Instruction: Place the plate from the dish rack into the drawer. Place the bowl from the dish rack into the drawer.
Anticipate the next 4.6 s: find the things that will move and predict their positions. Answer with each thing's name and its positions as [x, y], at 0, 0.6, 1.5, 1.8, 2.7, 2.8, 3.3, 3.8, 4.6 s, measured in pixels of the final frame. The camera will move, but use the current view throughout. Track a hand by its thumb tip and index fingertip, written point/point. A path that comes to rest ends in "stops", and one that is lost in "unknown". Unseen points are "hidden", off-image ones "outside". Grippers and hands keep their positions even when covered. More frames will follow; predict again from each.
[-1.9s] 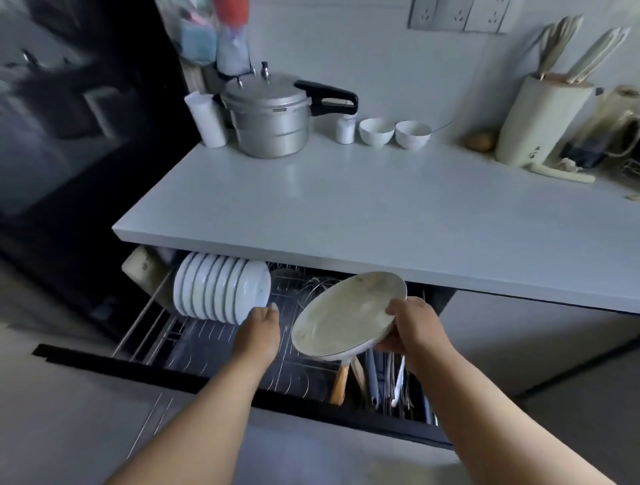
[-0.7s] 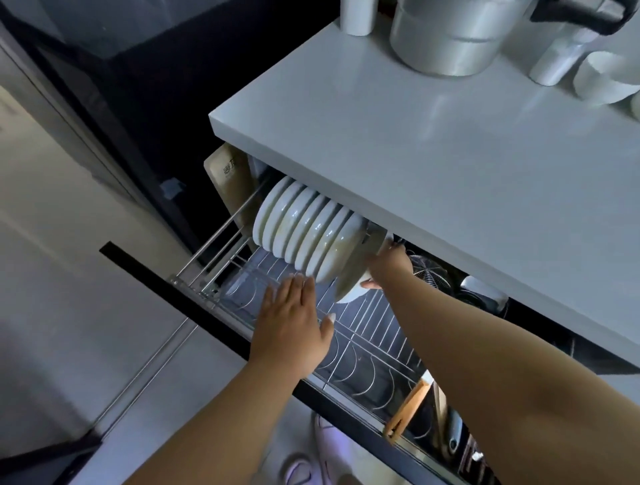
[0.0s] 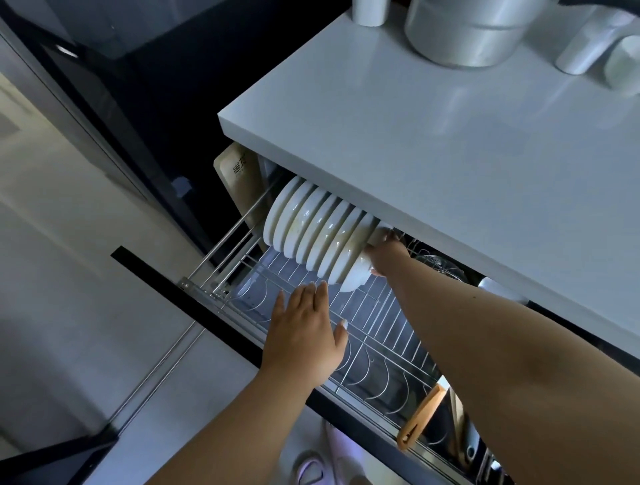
left hand: [344, 317]/[322, 275] [350, 316]/[328, 280] outside outside unknown
right hand: [378, 247]/[380, 227] [379, 254]/[388, 265] outside outside unknown

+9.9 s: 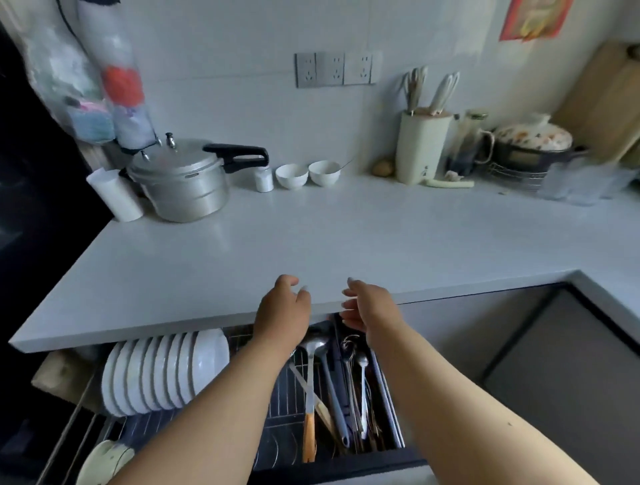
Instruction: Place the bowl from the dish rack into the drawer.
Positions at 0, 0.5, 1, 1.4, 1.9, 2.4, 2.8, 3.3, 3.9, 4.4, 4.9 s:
small white bowl: hidden outside outside outside outside outside outside [523, 264] [294, 343] [194, 410] [152, 447]
left hand: [302, 285]/[297, 276] [535, 254]/[526, 247] outside outside outside outside outside [498, 251]/[510, 262] [221, 357]/[228, 364] [86, 452]/[36, 461] [67, 454]/[24, 459]
right hand: [349, 281]/[341, 294] [590, 264]/[587, 274] outside outside outside outside outside [566, 247]/[560, 258] [310, 320]/[312, 330] [200, 386]/[215, 393] [141, 431]/[174, 419]

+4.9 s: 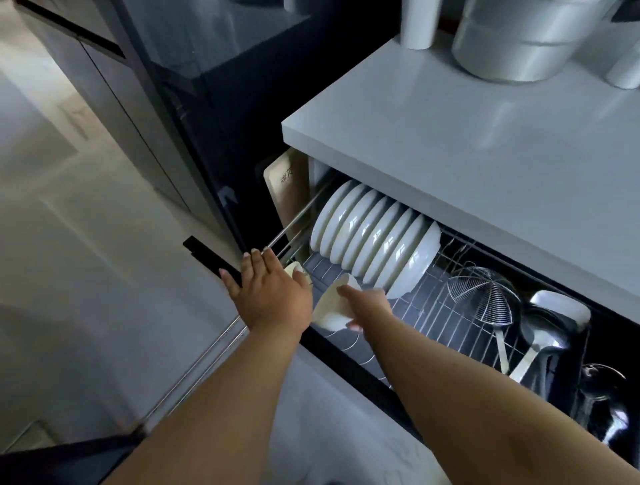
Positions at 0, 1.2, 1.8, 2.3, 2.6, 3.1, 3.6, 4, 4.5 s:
small white bowl: [335, 304] [313, 283] [314, 299] stops
left hand: [292, 266]/[260, 243] [292, 267]/[263, 250] [294, 270]/[270, 259] [511, 257]/[481, 239] outside unknown
right hand: [338, 286]/[360, 295] [296, 283]/[302, 300] [345, 271]/[353, 288] [553, 280]/[535, 296] outside unknown

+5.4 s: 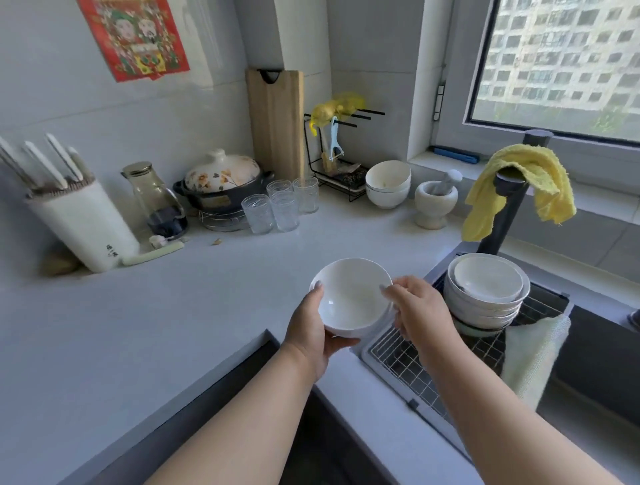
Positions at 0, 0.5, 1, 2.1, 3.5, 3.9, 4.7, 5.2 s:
small white bowl: [351, 297] [192, 378] outside outside outside outside outside hidden
left hand: [321, 283]/[338, 287] [124, 377]/[159, 375] outside unknown
right hand: [381, 287]/[382, 289] [205, 370]/[203, 375] outside outside outside unknown

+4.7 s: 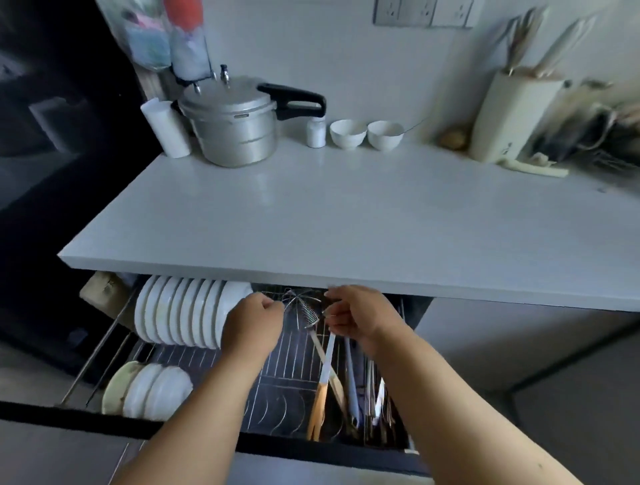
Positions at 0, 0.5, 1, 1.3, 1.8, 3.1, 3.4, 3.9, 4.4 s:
left hand: [271, 308]/[274, 317] [497, 306]/[504, 316] outside outside outside outside outside outside outside
right hand: [328, 292]/[324, 298] [624, 283]/[607, 286] outside outside outside outside outside outside outside

